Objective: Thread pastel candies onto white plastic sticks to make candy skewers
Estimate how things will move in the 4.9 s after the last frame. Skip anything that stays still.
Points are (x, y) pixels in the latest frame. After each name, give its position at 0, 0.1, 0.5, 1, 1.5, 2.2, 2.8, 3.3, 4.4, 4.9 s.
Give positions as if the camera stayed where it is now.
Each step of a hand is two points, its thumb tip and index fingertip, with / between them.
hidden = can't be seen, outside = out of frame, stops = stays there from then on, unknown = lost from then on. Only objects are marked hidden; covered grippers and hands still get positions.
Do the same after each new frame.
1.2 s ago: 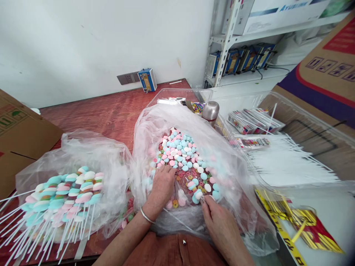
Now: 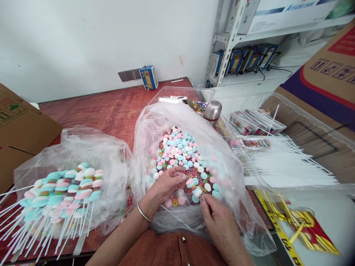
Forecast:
white stick skewered with pastel candies: (195, 189) (195, 188) (197, 190) (194, 177) (179, 163) (193, 166) (189, 180) (188, 183) (185, 185) (180, 181)
pink and blue marshmallow candy: hidden hidden hidden hidden hidden (182, 169) (174, 161) (178, 164) (178, 164) (172, 164)
left hand: (187, 176)/(186, 171) (187, 175)/(189, 173) (193, 176)/(198, 179) (178, 165)/(183, 165) (170, 164)/(172, 165) (183, 169)/(184, 164) (177, 163)/(174, 158) (181, 167)/(179, 161) (180, 162)/(182, 158) (175, 161)/(176, 152)
right hand: (203, 199)/(201, 208) (204, 199)/(199, 204) (203, 202)/(198, 204) (195, 185)/(195, 193) (177, 167)/(177, 169) (184, 169)/(184, 169) (191, 189)/(189, 197) (187, 191)/(185, 199) (184, 193)/(186, 207) (182, 197)/(180, 198)

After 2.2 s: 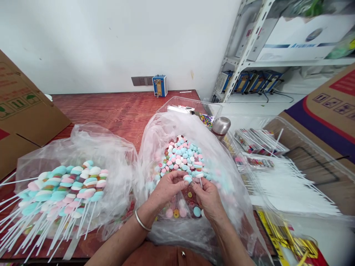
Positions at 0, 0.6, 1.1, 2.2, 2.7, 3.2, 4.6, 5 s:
white stick skewered with pastel candies: (199, 177) (194, 192) (192, 195) (189, 196) (185, 191) (181, 193) (100, 189) (100, 189)
pink and blue marshmallow candy: (187, 179) (180, 170) (184, 174) (185, 174) (179, 173) (171, 176) (107, 173) (107, 173)
left hand: (190, 180)/(190, 175) (184, 173)/(181, 167) (187, 178)/(185, 171) (187, 172)/(189, 168) (184, 171)/(183, 162) (174, 174)/(176, 168) (155, 244)/(155, 247) (150, 237)/(151, 239)
right hand: (191, 180)/(188, 180) (196, 201)/(193, 210) (193, 203)/(189, 211) (188, 205)/(189, 219) (187, 208)/(183, 209) (179, 209)/(174, 203) (178, 242)/(176, 242) (205, 219)/(204, 222)

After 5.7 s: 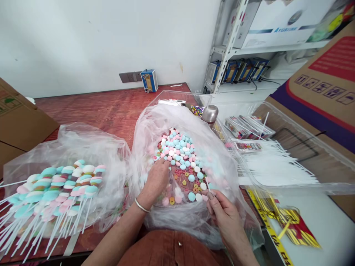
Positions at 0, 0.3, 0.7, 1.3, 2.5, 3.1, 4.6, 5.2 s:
white plastic stick: (211, 194) (205, 191) (205, 192) (202, 189) (209, 176) (205, 177) (198, 184) (189, 187)
blue marshmallow candy: hidden hidden hidden hidden (192, 174) (188, 168) (193, 179) (189, 186)
left hand: (166, 169)/(169, 169) (176, 169)/(178, 164) (181, 165)/(183, 163) (184, 168)/(188, 165) (196, 175)/(193, 173) (192, 170)/(187, 168) (189, 184)/(194, 178) (184, 191)/(190, 180)
right hand: (208, 193)/(205, 202) (204, 194)/(198, 194) (204, 195)/(199, 196) (201, 193)/(196, 196) (198, 173)/(199, 174) (201, 178)/(196, 180) (194, 182)/(192, 194) (194, 192)/(187, 197)

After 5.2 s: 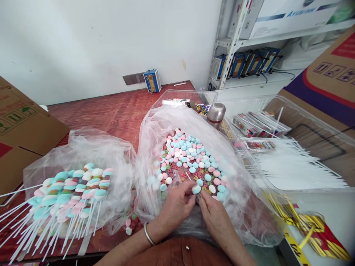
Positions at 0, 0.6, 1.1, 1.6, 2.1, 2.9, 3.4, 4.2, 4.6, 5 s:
white plastic stick: (197, 190) (190, 187) (192, 186) (192, 186) (199, 183) (199, 186) (198, 186) (203, 186) (210, 186) (205, 189)
blue marshmallow candy: (196, 189) (189, 185) (191, 186) (191, 185) (198, 181) (199, 185) (198, 186) (204, 186) (210, 186) (205, 189)
left hand: (192, 195)/(197, 183) (168, 171)/(172, 171) (178, 173)/(177, 171) (178, 173)/(177, 172) (175, 173)/(180, 168) (168, 171)/(171, 170) (170, 165)/(173, 167) (186, 169)/(189, 171) (179, 170)/(183, 170) (190, 172)/(193, 172)
right hand: (201, 196)/(195, 201) (196, 192)/(195, 200) (197, 192)/(196, 199) (197, 192)/(196, 201) (202, 189)/(201, 196) (204, 194)/(203, 198) (204, 194)/(203, 198) (210, 194)/(209, 198) (215, 194)/(216, 201) (210, 196)/(211, 202)

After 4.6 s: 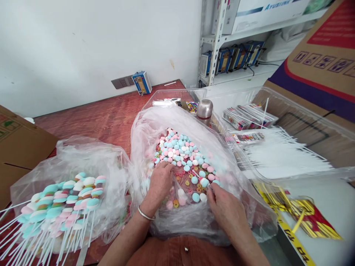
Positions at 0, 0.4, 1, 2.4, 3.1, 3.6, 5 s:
white plastic stick: (204, 183) (199, 186) (197, 185) (193, 181) (197, 179) (194, 179) (199, 174)
blue marshmallow candy: (205, 183) (199, 186) (197, 185) (193, 182) (197, 179) (194, 179) hidden
left hand: (173, 170)/(177, 170) (184, 171)/(187, 171) (188, 173)/(188, 171) (179, 167)/(175, 166) (178, 165)/(180, 163) (173, 158)/(177, 159) (191, 176)/(195, 170)
right hand: (210, 190)/(211, 197) (205, 192)/(206, 199) (204, 192)/(204, 199) (199, 190)/(198, 196) (195, 187)/(195, 190) (194, 186)/(195, 195) (195, 172)/(196, 176)

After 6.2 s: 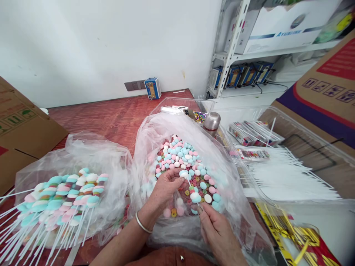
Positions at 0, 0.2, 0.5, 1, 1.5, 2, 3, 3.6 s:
white plastic stick: (195, 197) (195, 197) (195, 197) (195, 195) (193, 191) (194, 183) (192, 184) (195, 183)
blue marshmallow candy: (195, 197) (195, 198) (195, 198) (195, 195) (193, 190) (194, 183) (192, 184) (195, 183)
white and blue marshmallow candy: (184, 174) (184, 173) (184, 174) (186, 178) (190, 182) (190, 175) (187, 174) (191, 173)
left hand: (189, 178)/(185, 171) (189, 177)/(185, 171) (189, 179)/(186, 171) (188, 183)/(189, 175) (185, 186)/(193, 174) (161, 156)/(164, 157) (185, 169)/(185, 167) (158, 152)/(161, 152)
right hand: (197, 208)/(195, 219) (197, 209)/(197, 221) (196, 208)/(196, 220) (195, 204)/(193, 212) (193, 196)/(194, 206) (196, 190)/(198, 203) (194, 190)/(198, 204) (197, 189)/(198, 203)

